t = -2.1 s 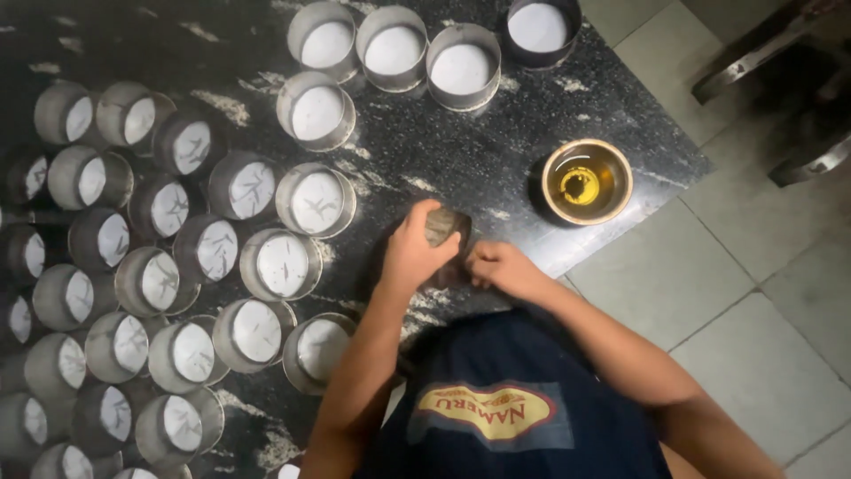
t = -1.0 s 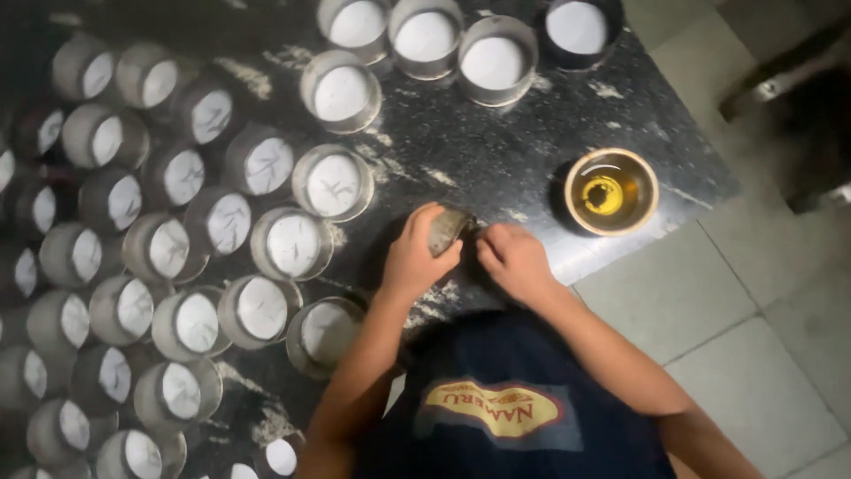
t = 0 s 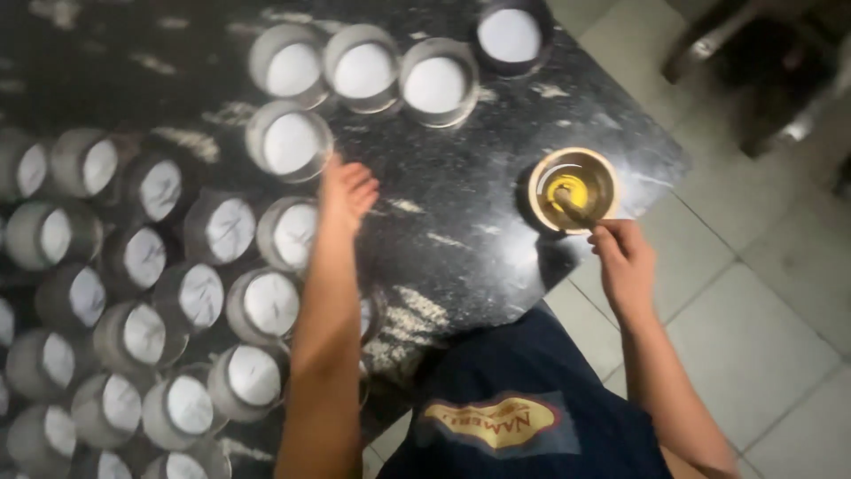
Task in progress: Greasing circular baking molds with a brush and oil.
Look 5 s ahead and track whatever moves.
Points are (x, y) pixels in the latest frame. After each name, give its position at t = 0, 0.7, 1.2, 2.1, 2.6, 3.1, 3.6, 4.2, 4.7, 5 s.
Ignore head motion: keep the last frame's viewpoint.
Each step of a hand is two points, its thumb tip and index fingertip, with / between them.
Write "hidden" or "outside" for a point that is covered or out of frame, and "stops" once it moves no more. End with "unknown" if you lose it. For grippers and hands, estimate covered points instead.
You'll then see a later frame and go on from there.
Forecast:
pastry brush: (576, 212) (578, 203) (527, 216) (466, 231) (461, 230) (478, 252) (477, 231) (479, 238) (463, 263) (493, 243)
silver round mold with paper liner: (289, 140) (392, 184) (452, 208) (445, 236) (446, 254) (455, 240) (453, 256) (450, 247) (437, 257) (394, 246)
left hand: (332, 159)/(359, 166) (377, 213)/(396, 227) (443, 202)/(424, 171) (453, 224)/(435, 193) (450, 232)/(429, 205) (457, 249)/(442, 214) (460, 246)/(444, 213) (459, 258)/(438, 219) (439, 250)/(417, 226) (356, 249)/(335, 226)
right hand: (599, 230)/(597, 227) (598, 227)/(600, 221) (559, 225)/(552, 223) (474, 237)/(483, 235) (472, 250)/(473, 246) (485, 245)/(486, 253) (482, 251)/(482, 242) (483, 251)/(487, 251) (472, 272)/(477, 266) (524, 237)/(521, 243)

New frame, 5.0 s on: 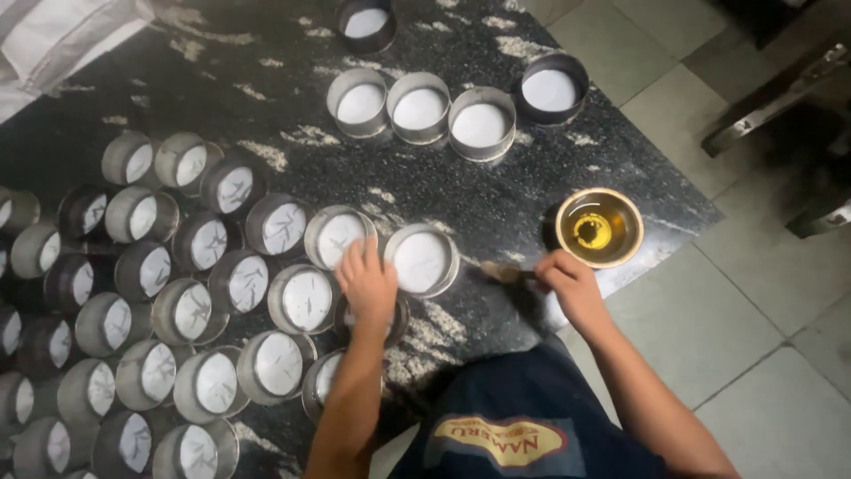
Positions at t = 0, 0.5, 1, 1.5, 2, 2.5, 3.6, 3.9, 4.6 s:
pastry brush: (513, 273) (569, 267) (591, 261) (592, 250) (601, 242) (488, 261) (472, 281) (460, 300) (460, 283)
silver round mold with paper liner: (422, 259) (347, 223) (343, 233) stops
silver round mold with paper liner: (360, 102) (360, 102) (351, 127) (400, 200) (407, 240) (455, 253) (446, 267) (439, 274) (434, 274)
silver round mold with paper liner: (419, 108) (419, 108) (419, 108) (460, 156) (474, 190) stops
silver round mold with paper liner: (340, 237) (298, 173) (323, 160) stops
left hand: (386, 261)/(371, 238) (315, 194)/(297, 178) (381, 151)/(361, 145) (401, 226)/(400, 232) (378, 250)/(367, 258) (454, 251)/(437, 224) (457, 291)/(428, 265) (450, 276)/(430, 244) (449, 286)/(432, 250)
right hand: (544, 271)/(539, 277) (606, 280)/(597, 280) (609, 292)/(611, 288) (606, 273)/(604, 268) (616, 266)/(617, 259) (521, 272)/(516, 266) (482, 286)/(483, 285) (473, 299)/(472, 297) (466, 295)/(464, 297)

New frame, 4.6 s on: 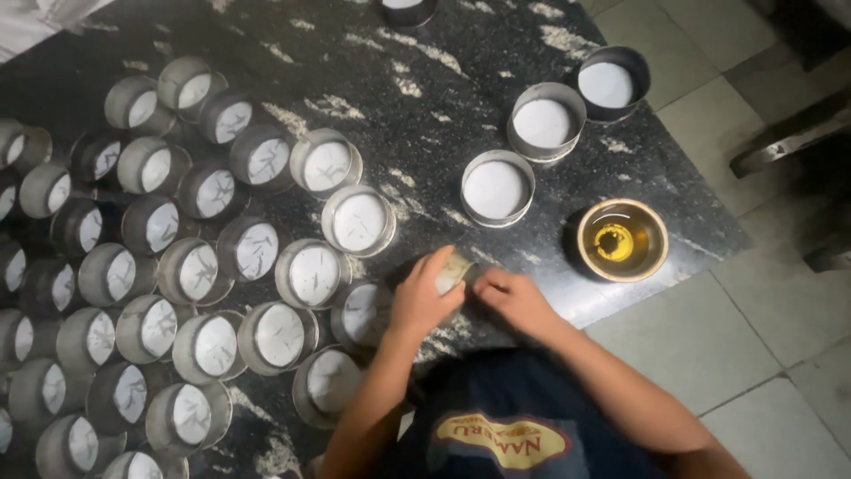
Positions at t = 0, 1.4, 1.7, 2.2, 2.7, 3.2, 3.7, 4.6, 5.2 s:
pastry brush: (472, 282) (599, 268) (627, 258) (617, 256) (624, 254) (626, 259) (518, 259) (498, 264) (487, 257)
silver round mold with paper liner: (359, 220) (319, 197) (303, 189) stops
silver round mold with paper liner: (452, 274) (373, 239) (358, 219) stops
silver round mold with paper liner: (497, 188) (497, 188) (497, 188) (482, 212) (483, 224) (512, 231) (516, 234) (483, 246) (470, 251)
left hand: (461, 285)/(447, 246) (335, 226)/(325, 215) (397, 190)/(391, 183) (446, 225)/(445, 241) (458, 226)/(439, 233) (506, 224)/(489, 201) (523, 232)/(516, 200) (491, 264)/(474, 229) (470, 261)/(455, 225)
right hand: (476, 295)/(474, 296) (631, 284)/(621, 281) (647, 282)/(643, 280) (632, 275)/(631, 273) (639, 276)/(637, 271) (641, 283)/(642, 279) (527, 260)/(533, 258) (509, 264)/(519, 264) (497, 261)/(505, 261)

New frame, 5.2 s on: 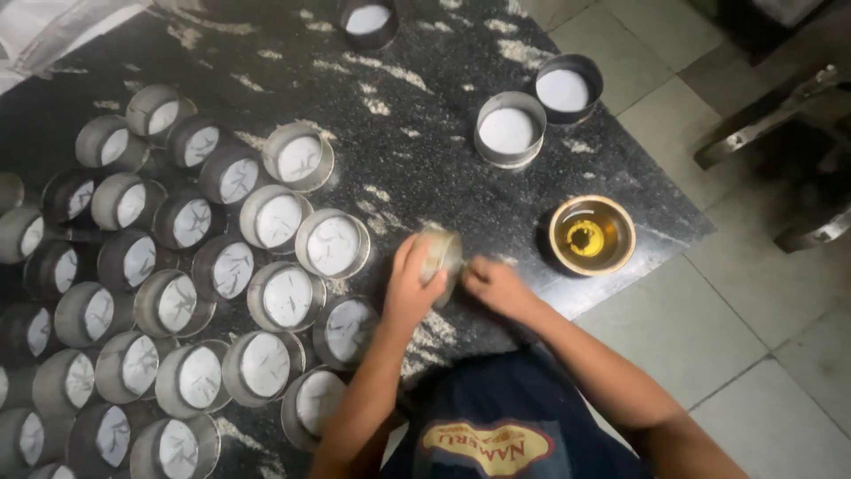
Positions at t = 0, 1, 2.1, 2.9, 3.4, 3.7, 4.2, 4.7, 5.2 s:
pastry brush: (461, 267) (446, 314) (449, 291) (595, 261) (587, 263) (592, 251) (582, 258) (500, 266) (497, 264)
silver round mold with paper liner: (440, 263) (423, 289) (408, 293) (358, 268) stops
silver round mold with paper liner: (509, 129) (509, 129) (509, 129) (509, 129) (491, 167) (454, 222) (450, 238) (488, 245) (474, 266)
left hand: (443, 273)/(425, 239) (437, 285)/(415, 259) (384, 293)/(373, 280) (443, 205)/(432, 172) (483, 190)/(477, 190) (432, 233)/(417, 209) (427, 247)/(415, 252) (492, 248)/(486, 217) (478, 268)/(462, 237)
right hand: (470, 271)/(479, 271) (452, 318)/(454, 324) (474, 287)/(472, 289) (625, 285)/(622, 283) (599, 286)/(601, 280) (606, 276)/(607, 271) (611, 270)/(605, 268) (506, 273)/(513, 269) (498, 282)/(501, 275)

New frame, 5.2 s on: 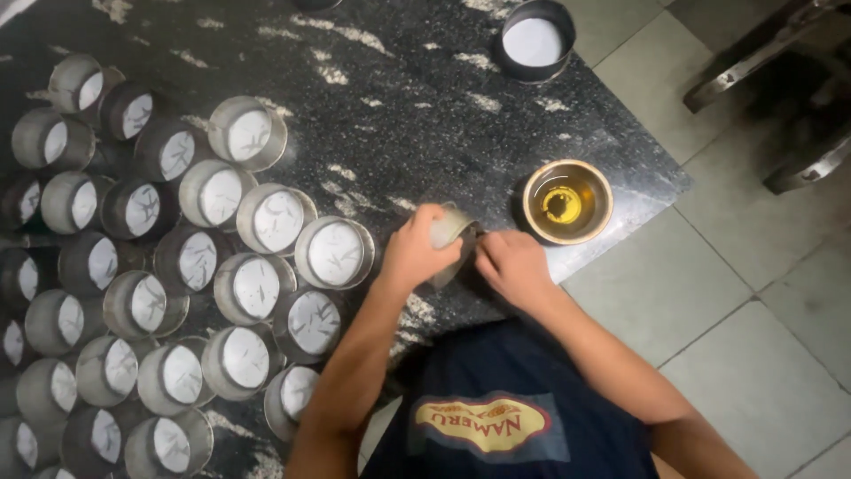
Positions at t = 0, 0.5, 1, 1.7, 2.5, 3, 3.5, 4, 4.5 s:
pastry brush: (476, 236) (471, 237) (473, 247) (464, 246) (464, 270) (444, 265) (521, 233) (607, 220) (594, 224)
silver round mold with paper liner: (452, 239) (447, 243) (449, 234) (438, 247) (444, 248) (411, 235) (317, 171) stops
black round mold with paper liner: (536, 40) (536, 40) (536, 40) (536, 40) (536, 40) (536, 40) (536, 40) (536, 40) (471, 159)
left hand: (457, 241)/(438, 210) (459, 246)/(438, 212) (456, 251)/(435, 215) (449, 253)/(427, 225) (447, 260)/(431, 223) (386, 239)/(375, 223) (292, 192)/(260, 182) (540, 111)/(538, 64) (448, 166)/(433, 149)
right hand: (477, 255)/(481, 246) (477, 261)/(479, 259) (482, 258)/(487, 256) (465, 265)/(472, 261) (467, 273)/(469, 280) (478, 264)/(473, 264) (559, 246)/(550, 247) (633, 246)/(628, 246) (609, 242)/(611, 240)

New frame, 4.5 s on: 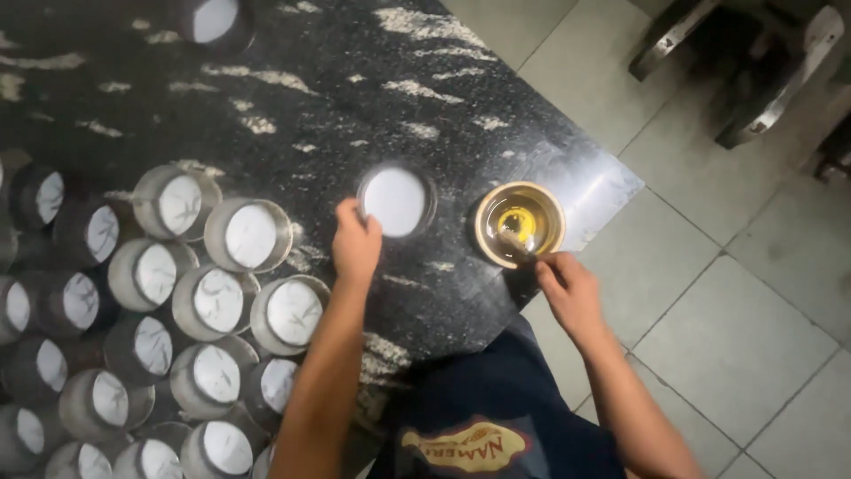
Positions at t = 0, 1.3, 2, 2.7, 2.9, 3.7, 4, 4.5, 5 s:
pastry brush: (523, 249) (422, 280) (420, 299) (406, 297) (409, 318) (403, 290) (399, 308) (411, 315) (450, 276)
black round mold with paper liner: (396, 201) (392, 282) (382, 305) (380, 305) (376, 308) (374, 307) (367, 311) (352, 308) (279, 258)
left hand: (372, 216)/(354, 201) (396, 300)/(374, 266) (396, 315)/(363, 297) (391, 309)/(359, 292) (384, 303)/(358, 279) (387, 321)/(356, 293) (380, 308)/(349, 288) (346, 313)/(327, 293) (258, 267)/(226, 253)
right hand: (539, 266)/(543, 261) (437, 281)/(442, 276) (427, 300)/(430, 306) (416, 311)/(416, 306) (415, 318)/(420, 322) (417, 293)/(421, 288) (406, 309)/(413, 303) (445, 293)/(439, 298) (491, 269)/(482, 270)

